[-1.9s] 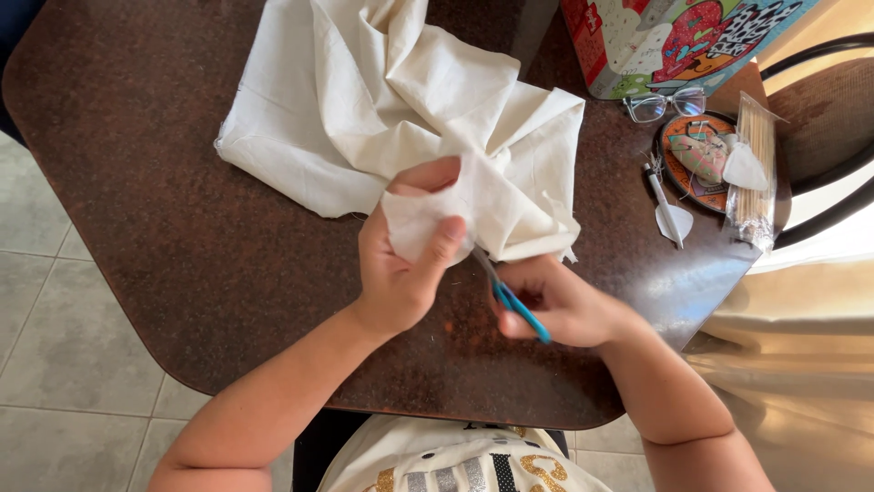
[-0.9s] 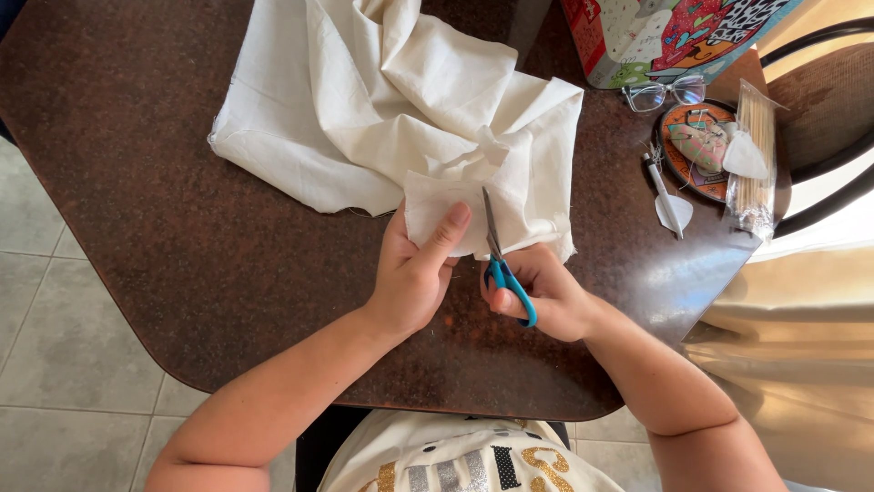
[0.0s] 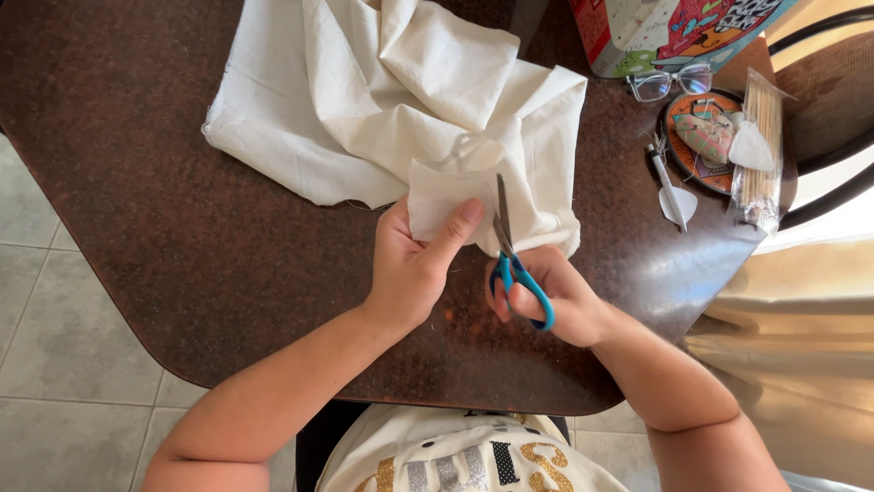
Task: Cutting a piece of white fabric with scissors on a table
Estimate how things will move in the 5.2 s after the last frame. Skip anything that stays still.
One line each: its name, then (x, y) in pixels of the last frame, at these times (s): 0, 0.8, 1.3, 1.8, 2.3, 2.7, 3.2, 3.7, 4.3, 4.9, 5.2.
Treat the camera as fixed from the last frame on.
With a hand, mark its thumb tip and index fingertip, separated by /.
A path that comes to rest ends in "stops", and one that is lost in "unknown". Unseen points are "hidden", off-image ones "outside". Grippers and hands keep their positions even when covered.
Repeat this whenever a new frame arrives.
blue-handled scissors: (508, 253) (499, 252) (500, 257) (497, 258) (501, 257) (496, 259) (501, 261) stops
small white fabric cutout: (445, 200) (442, 202) (442, 212) (437, 204) (442, 207) (434, 202) (443, 217) (429, 206) (433, 204) (444, 211) (435, 204)
left hand: (472, 206)/(479, 195) (476, 203)/(476, 203) (487, 208)/(487, 192) (468, 207)/(467, 196) (485, 209)/(487, 192) (472, 206)/(475, 186) (480, 211)/(478, 207) (468, 204)/(476, 200) (471, 207)/(481, 201) (482, 218)/(487, 214) (475, 210)/(481, 205)
right hand: (496, 290)/(491, 317) (473, 283)/(491, 302) (474, 292)/(487, 305) (473, 293)/(494, 306) (477, 294)/(495, 308) (477, 307)/(499, 315) (485, 306)/(503, 312) (483, 314)/(510, 316) (483, 311)/(512, 315) (492, 311)/(512, 315) (491, 315)/(514, 315)

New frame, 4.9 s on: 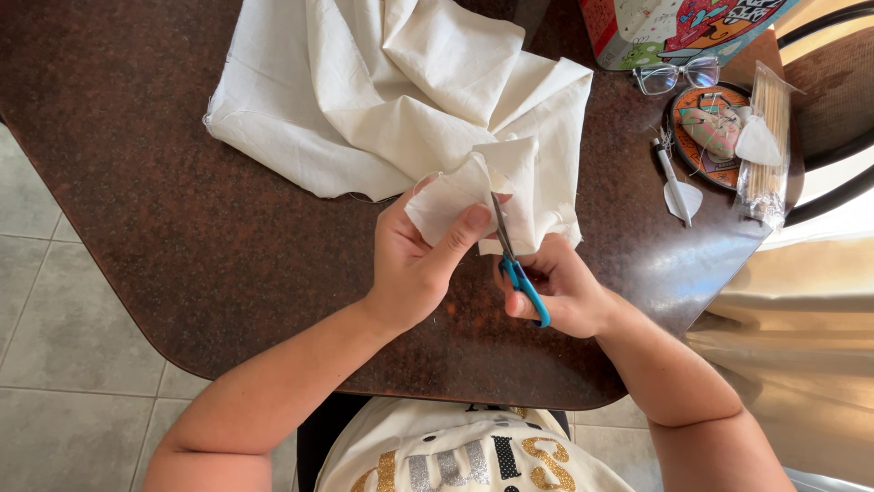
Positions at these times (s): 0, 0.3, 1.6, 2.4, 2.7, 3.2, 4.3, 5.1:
small white fabric cutout: (449, 201) (440, 194) (449, 195) (455, 201) (461, 203) (469, 210) (470, 214) (477, 233)
left hand: (488, 209)/(493, 204) (481, 200)/(487, 196) (473, 194)/(477, 191) (489, 191)/(477, 210) (473, 206)/(456, 220) (489, 203)/(471, 227) (480, 212)/(464, 228) (479, 219)/(467, 220)
right hand: (496, 303)/(516, 307) (495, 307)/(519, 307) (490, 306)/(519, 308) (499, 308)/(526, 310) (500, 315)/(525, 314) (502, 310)/(519, 311) (504, 313)/(527, 308) (508, 317)/(522, 313)

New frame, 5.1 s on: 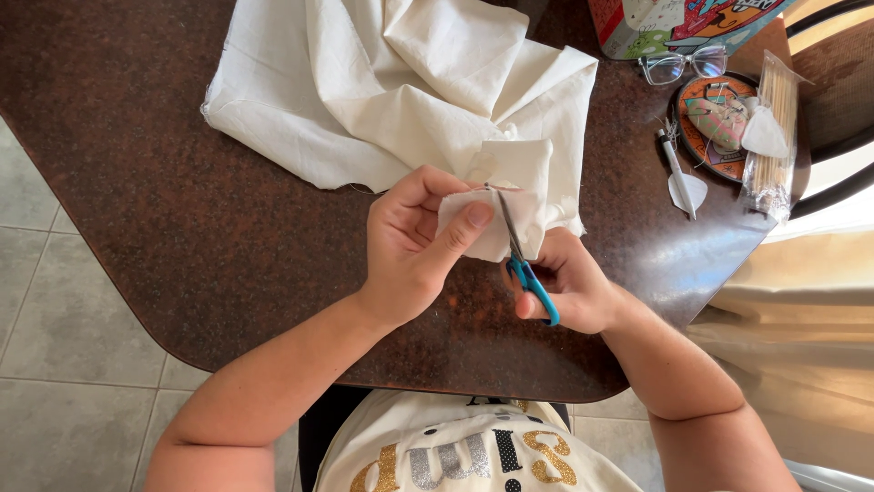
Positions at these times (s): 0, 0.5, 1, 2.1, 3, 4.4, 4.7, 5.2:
blue-handled scissors: (519, 257) (521, 255) (518, 256) (514, 253) (517, 253) (635, 294) (615, 302) (841, 128)
large white fabric: (407, 87) (406, 87) (407, 88) (406, 90) (407, 91) (432, 111) stops
small white fabric cutout: (481, 225) (489, 232) (487, 233) (485, 238) (489, 241) (476, 204) (471, 226) (792, 134)
left hand: (482, 211)/(470, 212) (489, 216)/(479, 214) (490, 206)/(491, 205) (488, 213)/(477, 218) (493, 216)/(484, 219) (484, 195)/(487, 195) (492, 225)/(490, 223) (437, 172)/(437, 177)
right hand: (511, 311)/(525, 307) (512, 309)/(528, 304) (509, 311)/(523, 304) (503, 309)/(517, 300) (500, 303)/(520, 299) (631, 363)/(500, 245) (608, 375)/(571, 316) (842, 105)/(792, 127)

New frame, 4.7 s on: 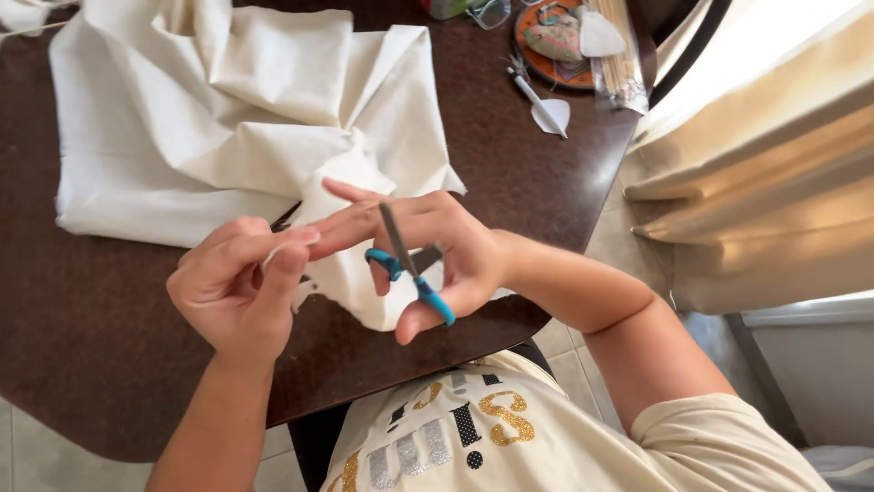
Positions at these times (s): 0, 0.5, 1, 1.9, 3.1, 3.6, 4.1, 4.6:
blue-handled scissors: (410, 269) (632, 16) (493, 222) (489, 214) (416, 133) (441, 99) (427, 216) (424, 253)
large white fabric: (266, 137) (266, 137) (266, 137) (266, 137) (266, 153) (244, 146) (246, 187) (255, 196)
small white fabric cutout: (277, 251) (588, 40) (581, 48) stops
left hand: (297, 243)/(304, 239) (241, 213)/(251, 216) (273, 217)/(261, 243) (268, 208)/(287, 225) (370, 258)/(383, 263) (170, 221)/(205, 220) (308, 272)/(274, 243) (359, 333)/(329, 291)
right hand: (406, 339)/(391, 294) outside/(599, 30) (476, 246)/(475, 247) (470, 248)/(487, 243) (374, 161)/(406, 170) (428, 112)/(421, 138) (408, 255)/(431, 253) (396, 280)/(423, 273)

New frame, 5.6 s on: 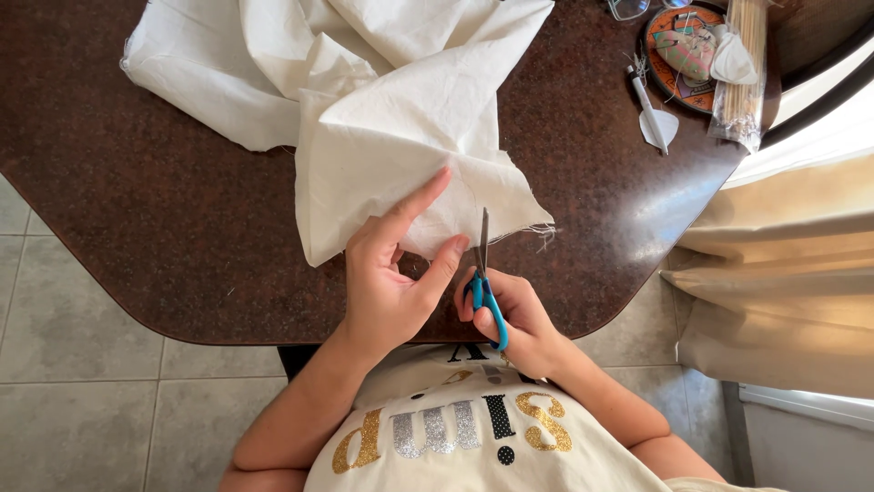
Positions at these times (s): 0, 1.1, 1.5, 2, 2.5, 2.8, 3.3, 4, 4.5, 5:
blue-handled scissors: (482, 277) (482, 287) (481, 287) (484, 285) (489, 284) (489, 284) (483, 288) (484, 296) stops
large white fabric: (376, 102) (379, 109) (376, 111) (377, 112) (379, 114) (377, 115) (373, 117) (371, 120) (370, 123) (362, 125)
left hand: (464, 244)/(442, 176) (469, 246)/(439, 177) (470, 251)/(441, 182) (472, 258)/(445, 188) (477, 260)/(453, 189) (474, 257)/(455, 195) (468, 251)/(456, 207) (463, 264)/(445, 197) (462, 274)/(459, 214) (457, 288)/(461, 223)
right hand: (471, 306)/(462, 320) (469, 319)/(468, 332) (469, 317)/(470, 336) (471, 316)/(469, 328) (475, 313)/(468, 323) (474, 315)/(470, 327) (470, 319)/(474, 334) (472, 332)/(484, 341) (484, 336)/(489, 334) (485, 339)/(486, 335)

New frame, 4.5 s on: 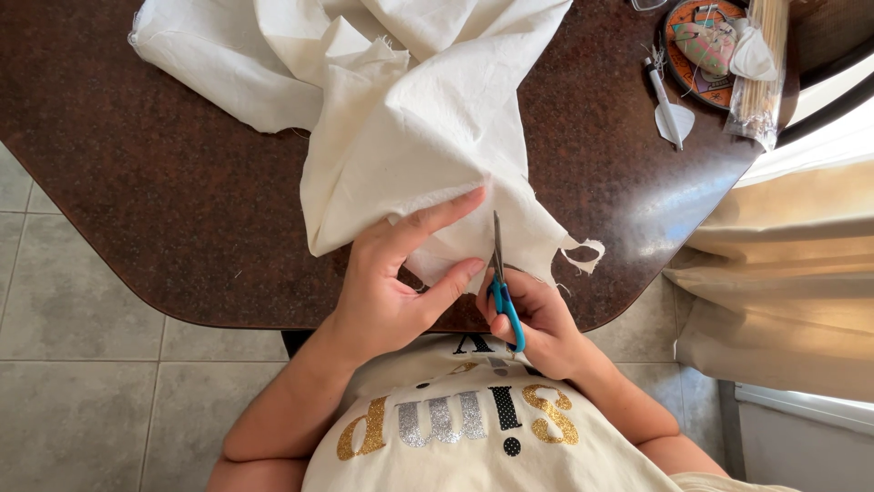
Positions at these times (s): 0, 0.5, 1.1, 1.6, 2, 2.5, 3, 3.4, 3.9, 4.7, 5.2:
blue-handled scissors: (498, 282) (497, 283) (495, 285) (498, 295) (500, 300) (486, 308) stops
large white fabric: (393, 98) (386, 100) (386, 103) (386, 103) (387, 105) (385, 110) (387, 114) (388, 113) stops
left hand: (479, 259)/(480, 197) (473, 273)/(481, 206) (472, 274)/(481, 203) (465, 287)/(483, 206) (461, 288)/(480, 212) (468, 279)/(467, 228) (466, 290)/(472, 232) (469, 296)/(481, 235) (470, 302)/(488, 244) (459, 291)/(463, 241) (462, 296)/(468, 243)
right hand: (498, 323)/(500, 322) (499, 326)/(497, 323) (496, 328)/(498, 326) (505, 342)/(507, 337) (507, 343)/(512, 338) (497, 352)/(503, 347) (495, 350)/(504, 344) (496, 351)/(510, 341) (498, 350)/(516, 341) (492, 348)/(503, 344) (496, 352)/(509, 344)

